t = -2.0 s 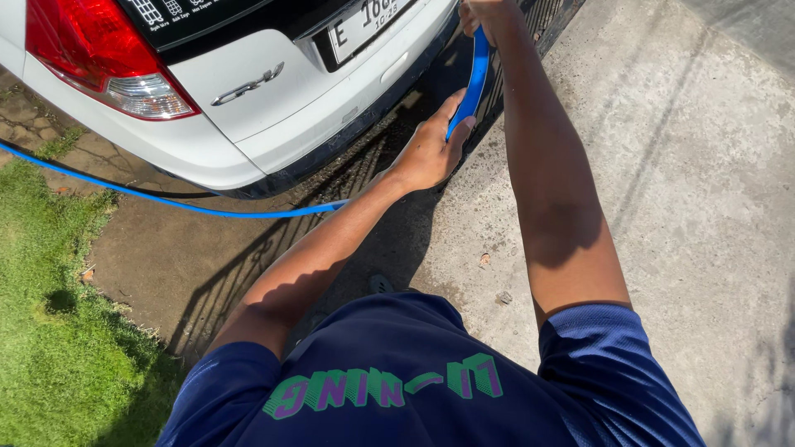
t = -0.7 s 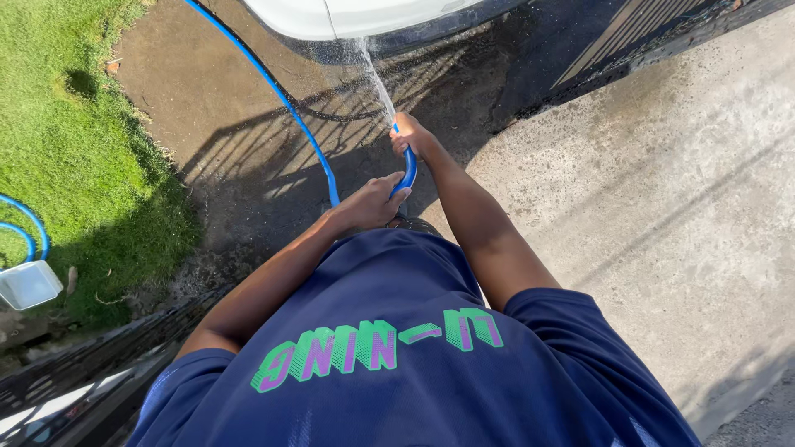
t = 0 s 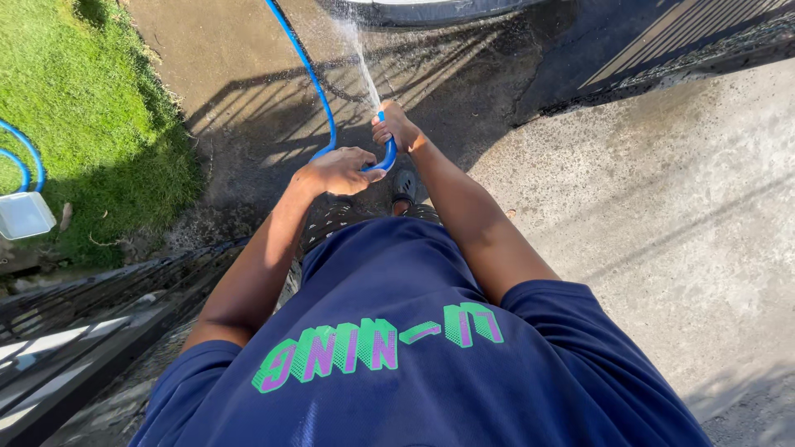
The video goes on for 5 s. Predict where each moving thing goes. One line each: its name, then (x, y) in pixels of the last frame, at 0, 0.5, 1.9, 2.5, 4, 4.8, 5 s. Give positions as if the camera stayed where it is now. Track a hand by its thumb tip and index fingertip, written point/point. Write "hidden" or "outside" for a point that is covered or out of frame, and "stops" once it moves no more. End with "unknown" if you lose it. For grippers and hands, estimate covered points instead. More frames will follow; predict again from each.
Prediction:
blue garden hose: (386, 163) (344, 151) (444, 152) (326, 134) (276, 111) (296, 126) (303, 130)
left hand: (387, 174)/(379, 167) (332, 164)/(308, 185) (446, 157)/(427, 165) (303, 140)/(303, 148) (262, 118)/(266, 126) (279, 134)/(283, 143) (290, 141)/(291, 147)
right hand: (380, 110)/(378, 120) (336, 90)/(338, 102) (454, 96)/(453, 106) (323, 78)/(325, 87) (270, 59)/(273, 65) (301, 77)/(301, 84) (310, 82)/(308, 89)

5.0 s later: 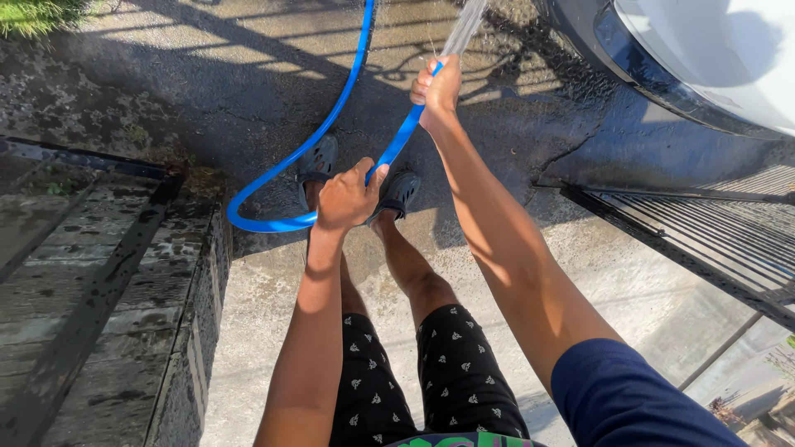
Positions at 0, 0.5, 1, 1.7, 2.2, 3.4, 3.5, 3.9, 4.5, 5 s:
blue garden hose: (397, 143) (429, 164) (526, 198) (610, 230) (649, 249) (647, 335) (649, 352) (619, 354) (553, 308) (578, 312)
left hand: (382, 169)/(370, 171) (421, 189)/(407, 194) (543, 224)/(517, 223) (626, 250)/(602, 248) (676, 270)/(656, 268) (659, 356)/(644, 348) (656, 375)/(641, 368) (627, 374)/(614, 366) (560, 324)/(549, 324) (577, 327)/(567, 326)
right hand: (444, 57)/(435, 69) (468, 90)/(463, 100) (564, 138)/(557, 143) (648, 181)/(636, 190) (678, 207)/(670, 211) (689, 289)/(681, 297) (689, 307)/(682, 316) (655, 304)/(649, 315) (567, 257)/(555, 265) (609, 269)/(602, 278)

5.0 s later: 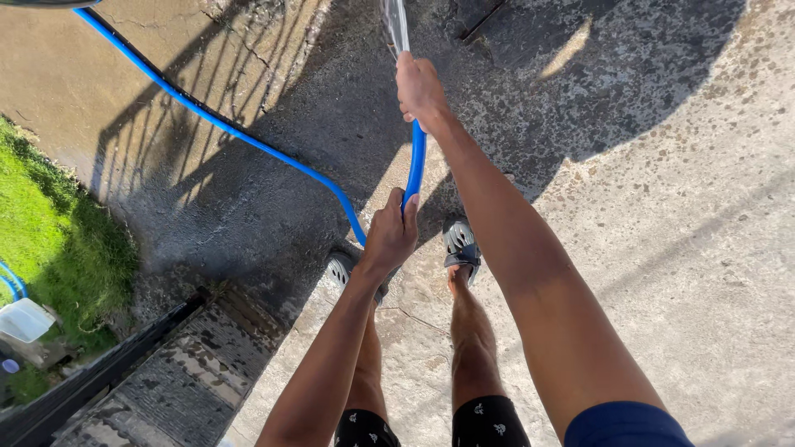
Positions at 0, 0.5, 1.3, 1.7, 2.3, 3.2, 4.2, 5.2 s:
blue garden hose: (416, 171) (430, 172) (346, 434) hidden hidden hidden hidden hidden
left hand: (414, 199)/(408, 209) (427, 203)/(417, 211) outside unknown
right hand: (402, 59)/(407, 83) (428, 48)/(430, 73) (243, 236)/(272, 268) unknown

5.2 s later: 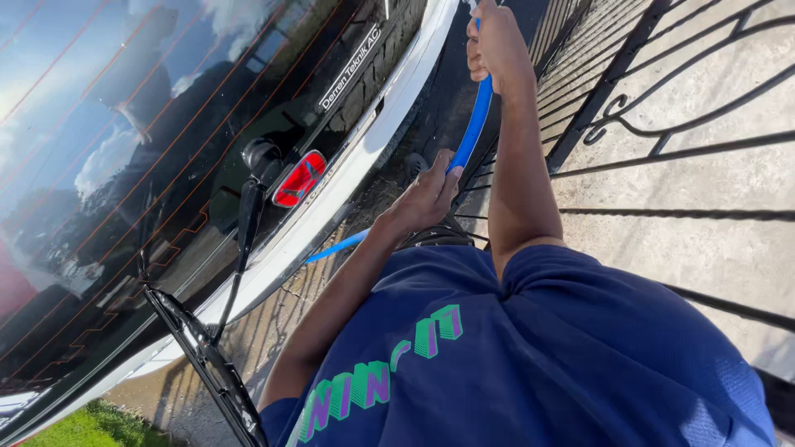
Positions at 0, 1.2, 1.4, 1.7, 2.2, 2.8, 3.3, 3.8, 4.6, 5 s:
blue garden hose: (470, 139) outside outside outside outside outside outside outside outside outside
left hand: (458, 172)/(454, 169) outside outside outside outside outside outside outside outside outside
right hand: (476, 1)/(478, 37) outside outside outside outside outside outside outside outside outside

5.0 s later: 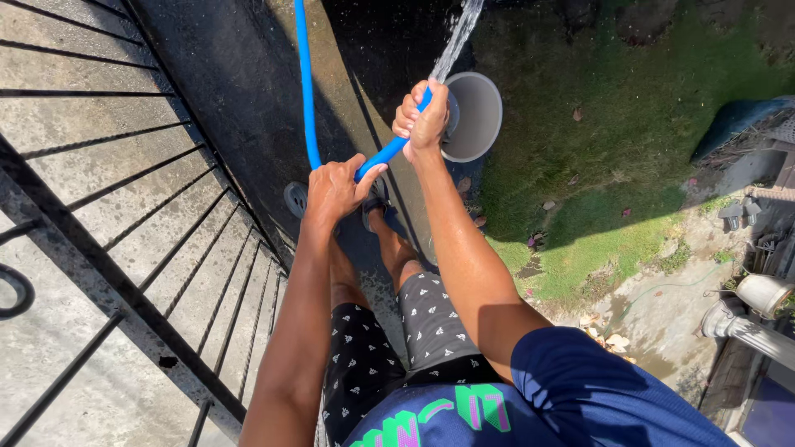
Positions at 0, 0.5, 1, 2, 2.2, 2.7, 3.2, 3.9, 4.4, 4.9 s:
blue garden hose: (384, 154) (424, 164) (409, 163) (234, 89) (227, 80) (250, 110) (336, 146) (412, 148) (460, 176) (463, 207)
left hand: (383, 167)/(362, 174) (428, 175)/(405, 178) (414, 171)/(392, 178) (227, 101)/(235, 130) (216, 93)/(224, 122) (242, 124)/(251, 147) (331, 152)/(321, 170) (418, 152)/(397, 164) (459, 186)/(439, 190) (469, 222)/(446, 221)
right hand: (435, 79)/(421, 102) (454, 103)/(446, 121) (427, 101)/(425, 117) outside/(222, 15) outside/(221, 0) (239, 26)/(244, 50) (351, 85)/(350, 100) (437, 95)/(431, 109) (493, 112)/(486, 128) (496, 147)/(482, 160)

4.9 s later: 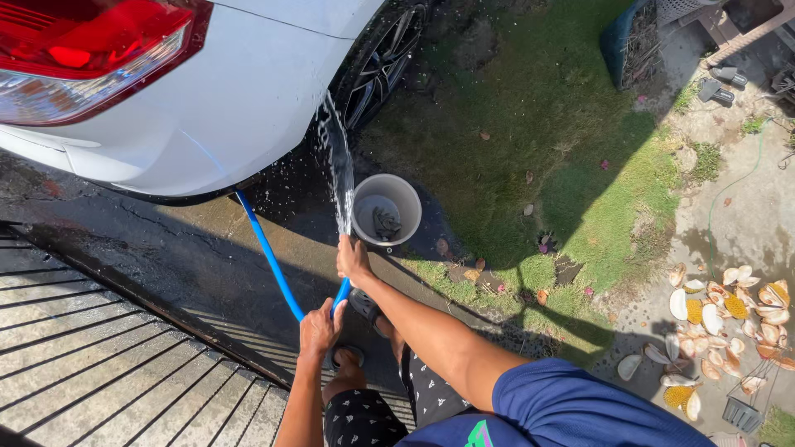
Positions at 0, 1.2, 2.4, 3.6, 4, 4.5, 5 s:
blue garden hose: (343, 292) (361, 275) (386, 238) (398, 241) (399, 243) (349, 251) (322, 240)
left hand: (343, 302)/(331, 311) (361, 290)/(350, 288) (387, 248)/(375, 248) (397, 252)/(385, 251) (398, 253)/(385, 254) (355, 258)/(345, 263) (326, 250)/(320, 257)
right hand: (344, 237)/(342, 250) (375, 213)/(371, 231) (405, 181)/(403, 195) (420, 189)/(419, 202) (419, 192)/(418, 205) (342, 191)/(344, 201) (309, 173)/(311, 185)

